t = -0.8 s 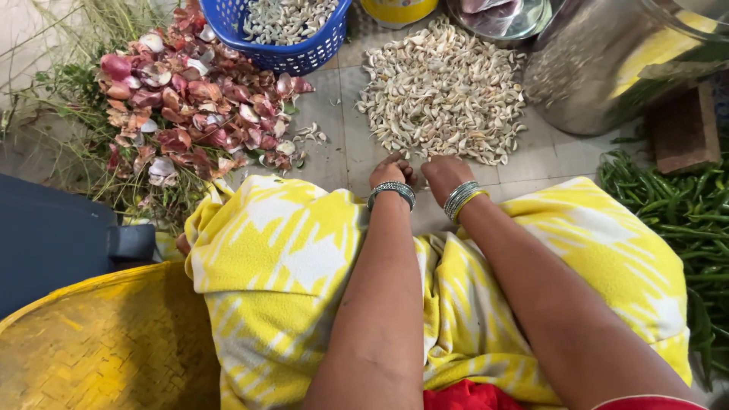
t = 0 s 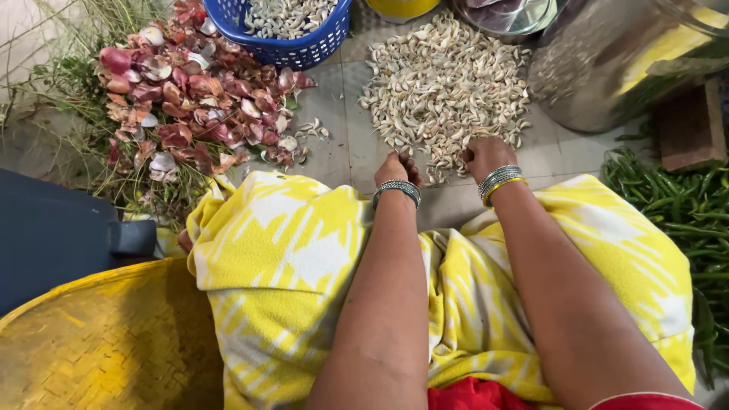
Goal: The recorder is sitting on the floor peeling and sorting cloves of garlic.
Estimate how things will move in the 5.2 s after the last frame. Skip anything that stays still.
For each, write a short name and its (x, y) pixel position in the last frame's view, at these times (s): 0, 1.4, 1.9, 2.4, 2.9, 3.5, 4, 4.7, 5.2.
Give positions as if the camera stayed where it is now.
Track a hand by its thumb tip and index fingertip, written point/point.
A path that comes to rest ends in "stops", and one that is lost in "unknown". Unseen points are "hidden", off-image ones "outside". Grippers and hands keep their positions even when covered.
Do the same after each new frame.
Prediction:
pale garlic clove: hidden (437, 157) (385, 117) hidden hidden hidden hidden hidden hidden
pale garlic clove: hidden hidden hidden hidden hidden hidden (465, 138) (397, 116) hidden
left hand: (390, 149)/(405, 157) (407, 160)/(407, 163) (415, 169)/(420, 160) (418, 165)/(419, 155) (413, 165)/(412, 156) (400, 153)/(416, 155) (407, 162)/(412, 154) (421, 172)/(419, 164) (415, 178)/(404, 169)
right hand: (469, 165)/(467, 159) (439, 156)/(436, 152) (396, 125)/(386, 118) (481, 184)/(478, 173) (456, 162)/(456, 160) (447, 174)/(445, 168) (467, 149)/(471, 146) (408, 124)/(402, 113) (452, 181)/(457, 178)

